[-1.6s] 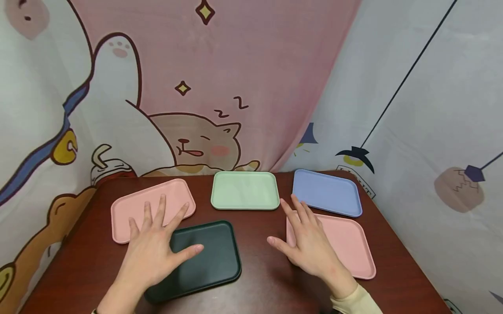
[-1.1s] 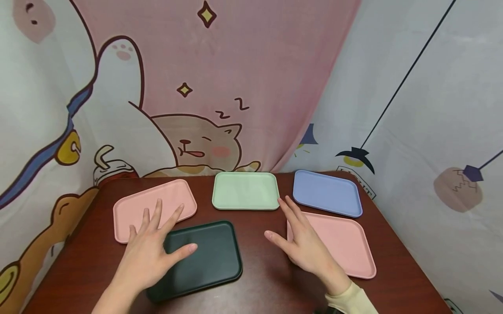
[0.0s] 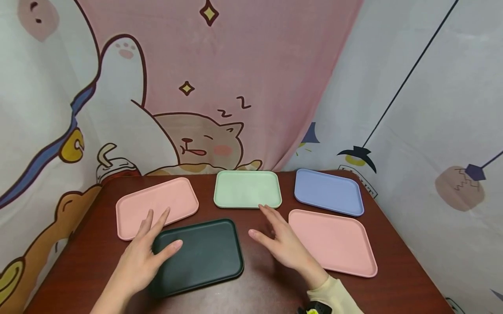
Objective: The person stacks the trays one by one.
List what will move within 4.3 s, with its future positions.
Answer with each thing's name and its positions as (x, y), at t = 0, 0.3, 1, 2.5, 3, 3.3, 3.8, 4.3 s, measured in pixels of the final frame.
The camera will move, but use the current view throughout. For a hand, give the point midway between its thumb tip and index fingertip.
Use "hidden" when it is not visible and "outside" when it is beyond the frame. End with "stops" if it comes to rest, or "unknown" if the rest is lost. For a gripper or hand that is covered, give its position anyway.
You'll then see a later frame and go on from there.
left hand: (180, 224) (177, 224) (168, 224) (152, 228) (151, 228) (149, 229) (154, 234) (152, 238)
right hand: (260, 219) (255, 220) (244, 225) (240, 228) (240, 232) (240, 233) (242, 232) (245, 230)

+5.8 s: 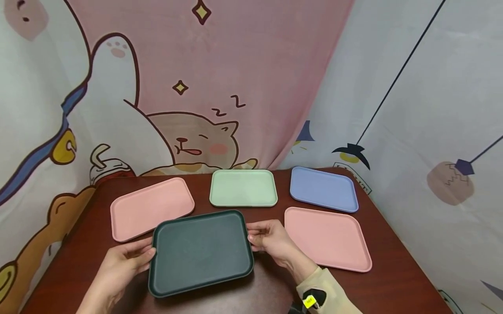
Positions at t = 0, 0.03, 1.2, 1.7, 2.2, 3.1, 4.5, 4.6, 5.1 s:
dark green tray: (201, 252) (201, 252) (216, 246) (221, 244) (227, 243) (234, 243) (238, 246) stops
left hand: (159, 245) (159, 245) (174, 237) (179, 235) (185, 234) (193, 234) (199, 238) stops
right hand: (251, 233) (252, 233) (266, 230) (271, 229) (276, 228) (283, 229) (284, 234) stops

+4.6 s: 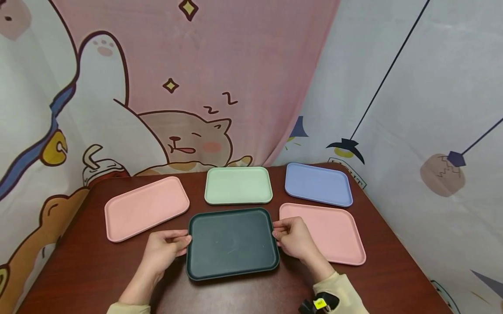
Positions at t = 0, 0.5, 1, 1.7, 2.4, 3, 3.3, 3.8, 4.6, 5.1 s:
left hand: (194, 237) (195, 235) (196, 235) (197, 234) (197, 235) (194, 232) (199, 227) (207, 222) (232, 219) (250, 220)
right hand: (279, 231) (277, 231) (277, 229) (277, 229) (277, 229) (279, 227) (288, 224) (295, 220) (312, 217) (323, 220)

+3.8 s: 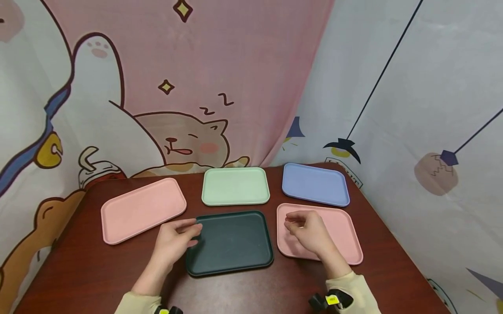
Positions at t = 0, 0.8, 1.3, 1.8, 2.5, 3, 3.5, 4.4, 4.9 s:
left hand: (203, 223) (228, 220) (246, 220) (261, 223) (277, 223) (284, 223) stops
right hand: (292, 221) (309, 217) (320, 220) (330, 222) (353, 225) (357, 227) (362, 230) stops

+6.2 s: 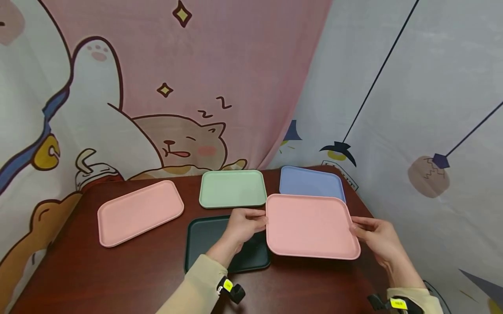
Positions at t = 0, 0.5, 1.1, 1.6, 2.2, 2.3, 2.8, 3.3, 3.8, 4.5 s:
pink tray: (311, 226) (303, 226) (292, 226) (285, 226) (277, 227) (276, 227) (270, 228) (265, 228) (258, 229) (249, 231)
left hand: (273, 217) (265, 216) (254, 216) (246, 217) (239, 220) (237, 220) (232, 221) (226, 221) (219, 223) (209, 226)
right hand: (356, 223) (348, 222) (338, 221) (331, 221) (324, 221) (322, 221) (317, 221) (312, 221) (305, 221) (295, 222)

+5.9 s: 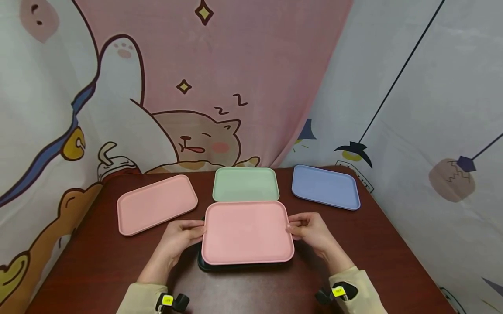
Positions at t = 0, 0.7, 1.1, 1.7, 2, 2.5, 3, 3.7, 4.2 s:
right hand: (292, 224) (286, 228) stops

